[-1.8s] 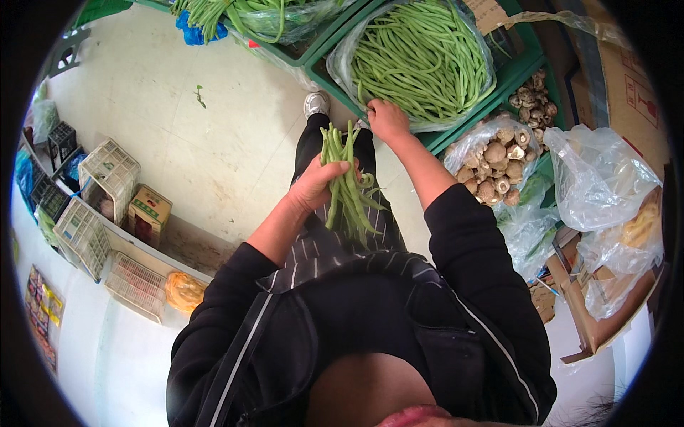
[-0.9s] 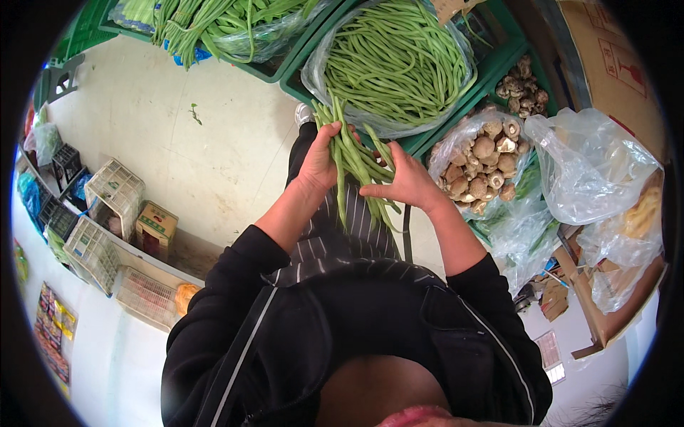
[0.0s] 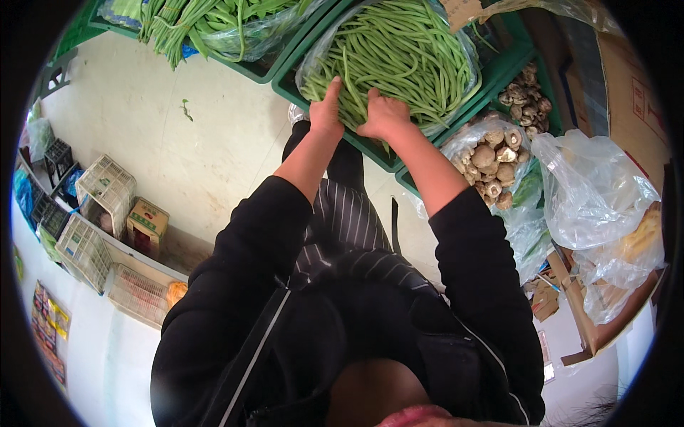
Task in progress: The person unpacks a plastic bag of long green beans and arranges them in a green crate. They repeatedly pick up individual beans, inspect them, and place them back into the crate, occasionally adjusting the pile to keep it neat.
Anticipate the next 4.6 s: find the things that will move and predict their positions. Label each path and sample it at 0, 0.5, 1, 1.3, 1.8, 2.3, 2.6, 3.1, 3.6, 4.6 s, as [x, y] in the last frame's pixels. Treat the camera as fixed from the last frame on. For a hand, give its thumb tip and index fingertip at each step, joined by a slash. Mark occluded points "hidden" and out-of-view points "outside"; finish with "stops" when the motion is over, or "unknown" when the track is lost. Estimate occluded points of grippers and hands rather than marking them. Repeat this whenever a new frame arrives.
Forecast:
bunch of green beans: [353, 107] [350, 111] [349, 127] stops
single green bean: hidden hidden [296, 79] [308, 77] [356, 125] [346, 113] [365, 102] [354, 100] hidden hidden
single green bean: hidden hidden [419, 100] [456, 115] [369, 157] [414, 116] [368, 129] [366, 123] hidden hidden
left hand: [336, 76]/[337, 77] [340, 87]/[321, 83] [325, 89]/[306, 88] [320, 95]/[305, 92] [336, 127]/[360, 128] [338, 124]/[356, 119] [357, 125]/[368, 115] [348, 104]/[360, 101] [364, 100]/[358, 75] [359, 117]/[372, 88]
right hand: [362, 131]/[376, 99] [361, 130]/[380, 96] [413, 104]/[422, 99] [462, 105]/[452, 97] [408, 146]/[395, 137] [416, 140]/[401, 140] [379, 131]/[370, 128] [368, 141]/[388, 110] [373, 103]/[375, 88] [465, 97]/[476, 90]

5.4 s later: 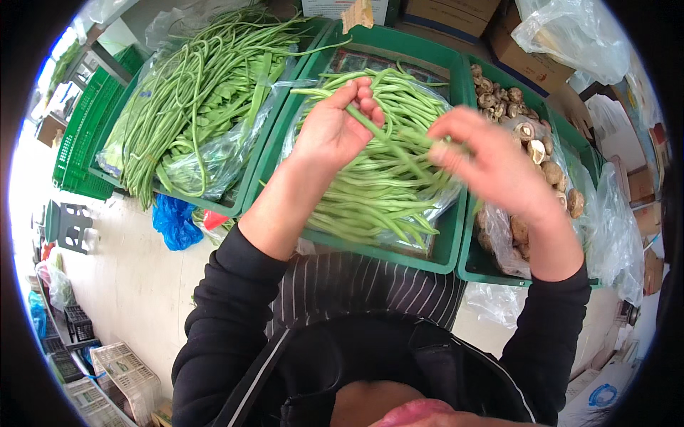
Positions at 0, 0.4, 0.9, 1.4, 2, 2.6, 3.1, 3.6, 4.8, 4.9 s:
bunch of green beans: [369, 125] [359, 134] [303, 156] [332, 150] [321, 151] [326, 153] [323, 156] [331, 158] stops
left hand: [347, 72]/[374, 74] [357, 106]/[377, 97] [275, 131]/[293, 122] [317, 125]/[331, 115] [305, 133]/[314, 128] [297, 127]/[322, 117] [286, 131]/[305, 119] [303, 129]/[326, 115] [311, 135]/[330, 115] [306, 135]/[324, 114]
right hand: [437, 129]/[438, 122] [320, 92]/[316, 90] [354, 101]/[359, 88] [333, 137]/[330, 123] [361, 104]/[352, 91] [322, 127]/[319, 117] [397, 114]/[398, 103] [329, 142]/[324, 122] [309, 127]/[315, 122] [299, 133]/[305, 124]

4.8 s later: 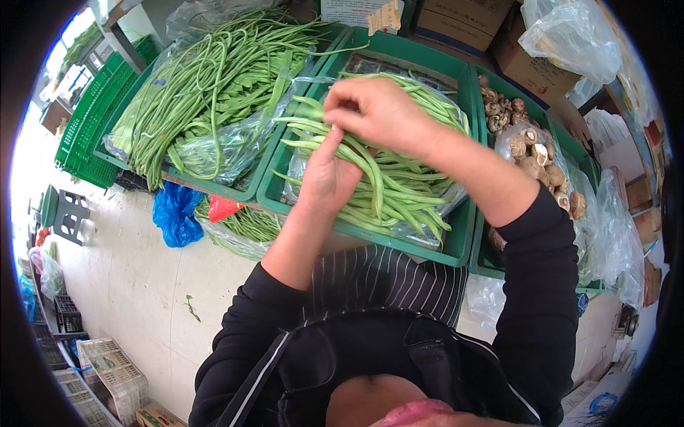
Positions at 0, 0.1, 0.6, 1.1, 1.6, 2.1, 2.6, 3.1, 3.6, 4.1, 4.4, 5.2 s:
left hand: [334, 122]/[351, 107] [329, 122]/[345, 106] [313, 123]/[335, 119] [314, 121]/[333, 126] [314, 122]/[331, 128] [317, 122]/[338, 118] [317, 122]/[336, 114] [316, 124]/[330, 122] [320, 124]/[331, 124] [327, 125]/[339, 116] [333, 127]/[338, 116] [333, 123]/[342, 122]
right hand: [335, 112]/[340, 110] [324, 118]/[329, 111] [355, 83]/[358, 81] [386, 105]/[386, 87] [379, 102]/[381, 89] [382, 77]/[387, 74] [348, 140]/[350, 131] [397, 94]/[398, 90] [435, 29]/[423, 36] [309, 96]/[318, 94] [382, 94]/[394, 90] [391, 117]/[376, 103]

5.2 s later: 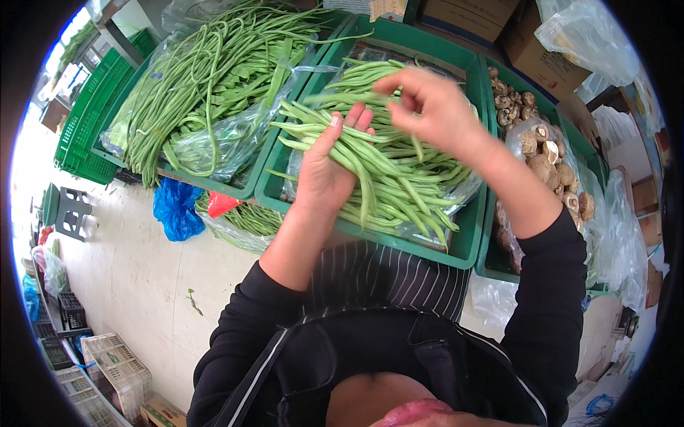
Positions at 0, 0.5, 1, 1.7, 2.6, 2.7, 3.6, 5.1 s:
bunch of green beans: [355, 149] [353, 149] [354, 149] [357, 146] [341, 151] [332, 146] [337, 144] [342, 134]
left hand: [335, 116]/[344, 115] [327, 117]/[336, 114] [330, 119]/[335, 115] [327, 118]/[340, 112] [315, 126]/[321, 109] [303, 129]/[311, 109] [312, 123]/[319, 108] [321, 119]/[340, 100]
right hand: [398, 110]/[382, 94] [442, 123]/[445, 114] [441, 115]/[446, 110] [371, 141]/[370, 121] [354, 80]/[350, 73] [377, 104]/[375, 87] [370, 112]/[377, 97] [350, 186]/[327, 97]

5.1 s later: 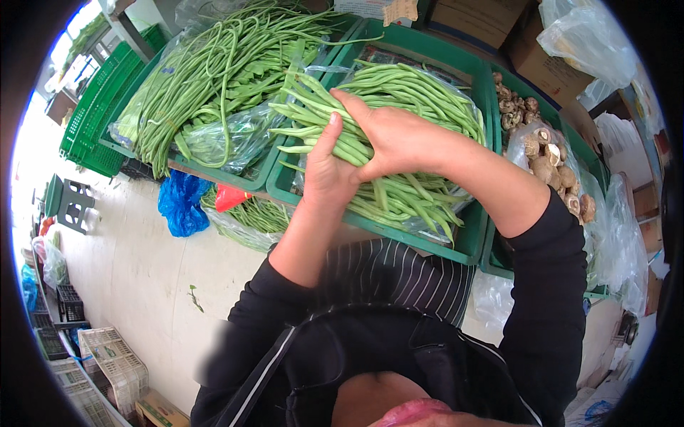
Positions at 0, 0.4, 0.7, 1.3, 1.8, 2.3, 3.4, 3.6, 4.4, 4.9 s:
bunch of green beans: [351, 133] [365, 97] [414, 66] [393, 123] [396, 133] [411, 129] stops
bunch of green beans: hidden hidden hidden [410, 81] [410, 81] [410, 81] [409, 78] [406, 82] [420, 60] [426, 49]
left hand: [335, 115]/[353, 98] [349, 102]/[360, 77] [349, 94]/[336, 70] [375, 134]/[376, 94] [370, 136]/[386, 114] [384, 137]/[392, 107] [390, 86]/[382, 63] [384, 94]/[373, 67] [381, 52]/[385, 36] [394, 45]/[415, 31]
right hand: [360, 180]/[340, 95] [391, 139]/[358, 84] [427, 91]/[392, 36] [406, 149]/[402, 104] [423, 154]/[412, 124] [402, 150]/[401, 116] [429, 101]/[427, 75] [426, 106]/[429, 81] [443, 70]/[443, 60] [414, 58]/[413, 26]

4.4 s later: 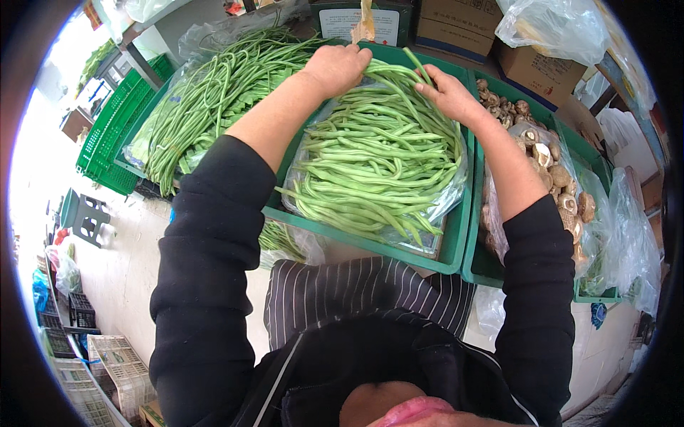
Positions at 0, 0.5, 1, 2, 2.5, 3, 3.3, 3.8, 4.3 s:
bunch of green beans: [393, 77] [391, 66] [421, 22] [391, 77] [407, 64] [396, 87] [382, 98] [349, 112] [360, 69]
left hand: [356, 74]/[358, 59] [361, 66]/[378, 50] [365, 59]/[322, 31] [368, 62]/[363, 48] [362, 41]/[373, 35] [384, 78]/[387, 74] [365, 74]/[379, 77] [322, 74]/[344, 78] [317, 39]/[324, 41]
right hand: [416, 84]/[418, 74] [378, 76]/[377, 46] [403, 29]/[404, 12] [364, 80]/[363, 69] [384, 46]/[383, 68] [364, 60]/[367, 63] [359, 80]/[378, 72] [347, 136]/[344, 72] [392, 96]/[372, 56]

